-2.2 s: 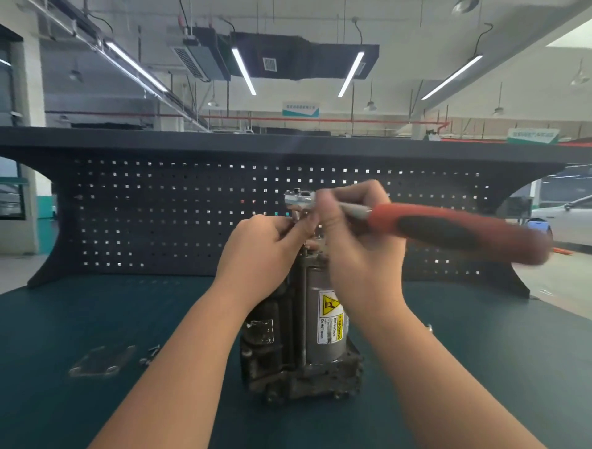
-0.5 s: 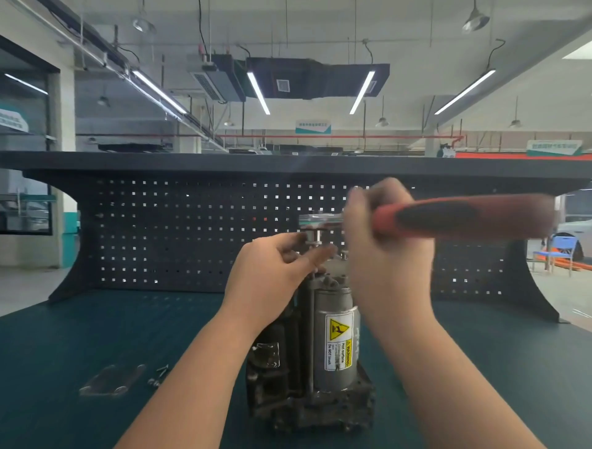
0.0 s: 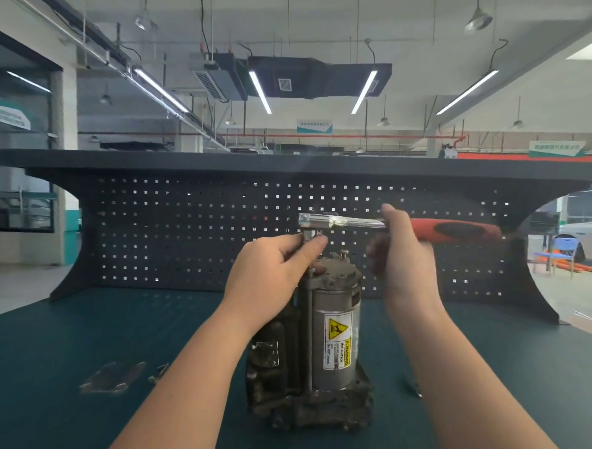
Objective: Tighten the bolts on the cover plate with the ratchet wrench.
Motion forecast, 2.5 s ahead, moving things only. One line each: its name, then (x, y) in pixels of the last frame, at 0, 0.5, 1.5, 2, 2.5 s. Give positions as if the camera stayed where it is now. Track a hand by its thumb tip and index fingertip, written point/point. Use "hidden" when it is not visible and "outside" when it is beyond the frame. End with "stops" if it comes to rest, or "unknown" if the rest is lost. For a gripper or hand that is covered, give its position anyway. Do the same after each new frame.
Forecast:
ratchet wrench with red and black handle: (413, 229) (391, 280) (429, 220) (414, 238) (359, 289)
left hand: (323, 236)/(326, 253) (318, 240)/(315, 271) (304, 225)/(313, 250) (335, 240)/(322, 248) (317, 231)/(315, 271)
right hand: (383, 205)/(380, 228) (314, 211)/(313, 250) (360, 192)/(365, 223) (334, 195)/(353, 233) (300, 211)/(315, 211)

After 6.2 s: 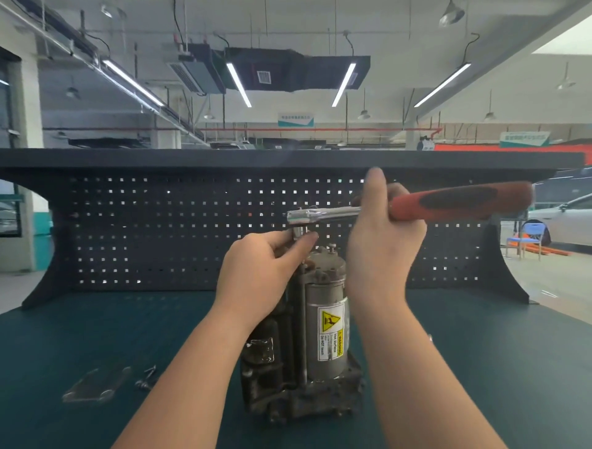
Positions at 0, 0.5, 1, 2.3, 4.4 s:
ratchet wrench with red and black handle: (412, 206) (417, 227) (307, 252) (259, 252) (384, 234)
left hand: (315, 233)/(317, 236) (314, 234)/(318, 248) (297, 248)/(299, 272) (307, 242)/(304, 276) (308, 241)/(299, 274)
right hand: (373, 170)/(369, 208) (387, 178)/(368, 211) (248, 199)/(275, 220) (238, 195)/(262, 216) (294, 180)/(291, 219)

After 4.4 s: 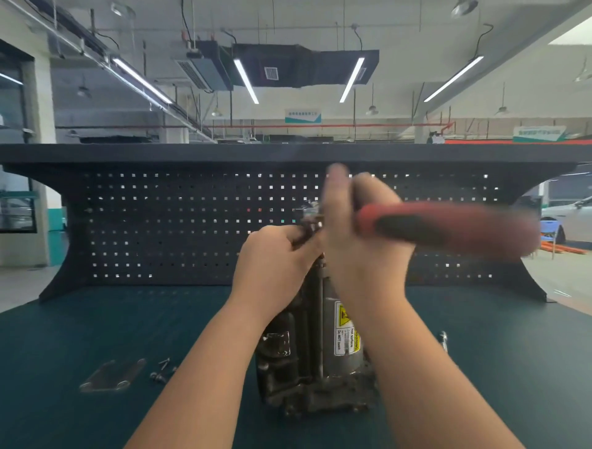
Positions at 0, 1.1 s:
ratchet wrench with red and black handle: (407, 225) (451, 214)
left hand: (324, 234)/(316, 267) (310, 207)/(311, 250)
right hand: (313, 170)/(310, 209) (418, 176)/(382, 204)

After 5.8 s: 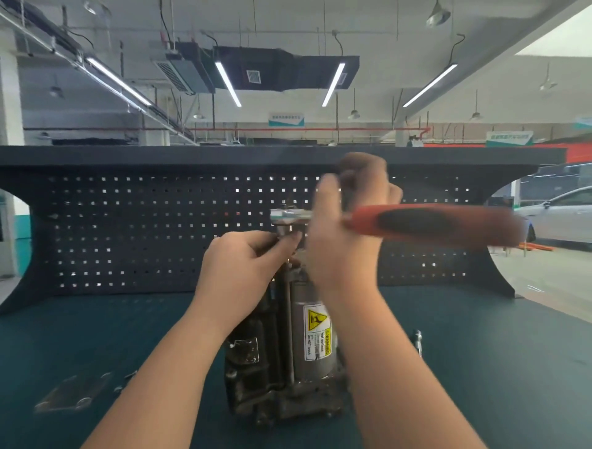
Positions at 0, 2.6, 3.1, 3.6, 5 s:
ratchet wrench with red and black handle: (393, 221) (388, 226) (176, 278) (373, 229) hidden
left hand: (297, 236)/(296, 266) (300, 234)/(302, 252) unknown
right hand: (324, 174)/(325, 165) (312, 174)/(313, 158) (246, 220)/(231, 170) (316, 195)/(313, 154) unknown

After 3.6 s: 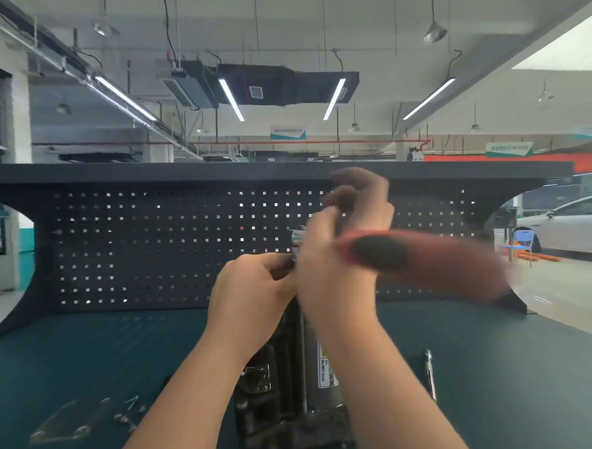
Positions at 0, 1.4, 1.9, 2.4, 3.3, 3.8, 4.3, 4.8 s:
ratchet wrench with red and black handle: (388, 253) hidden (424, 240) (426, 237) (366, 234) (420, 236) (405, 274) (206, 322)

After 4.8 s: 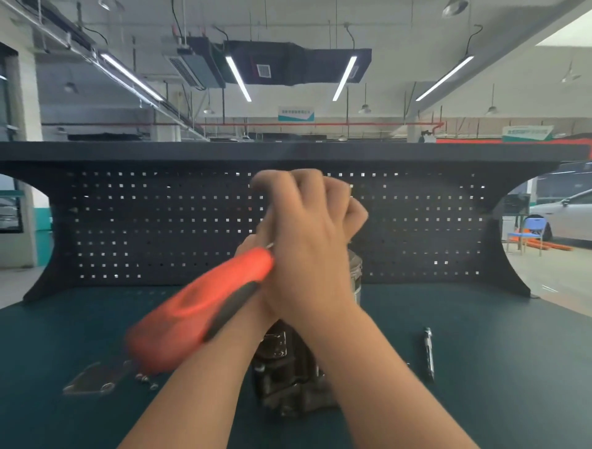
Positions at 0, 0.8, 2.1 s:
ratchet wrench with red and black handle: (222, 287) (441, 237) (437, 216)
left hand: (295, 272)/(300, 220) (335, 231)/(334, 262) (336, 231)/(330, 255)
right hand: (269, 227)/(253, 186) (370, 184)/(375, 157) (378, 178)/(390, 154)

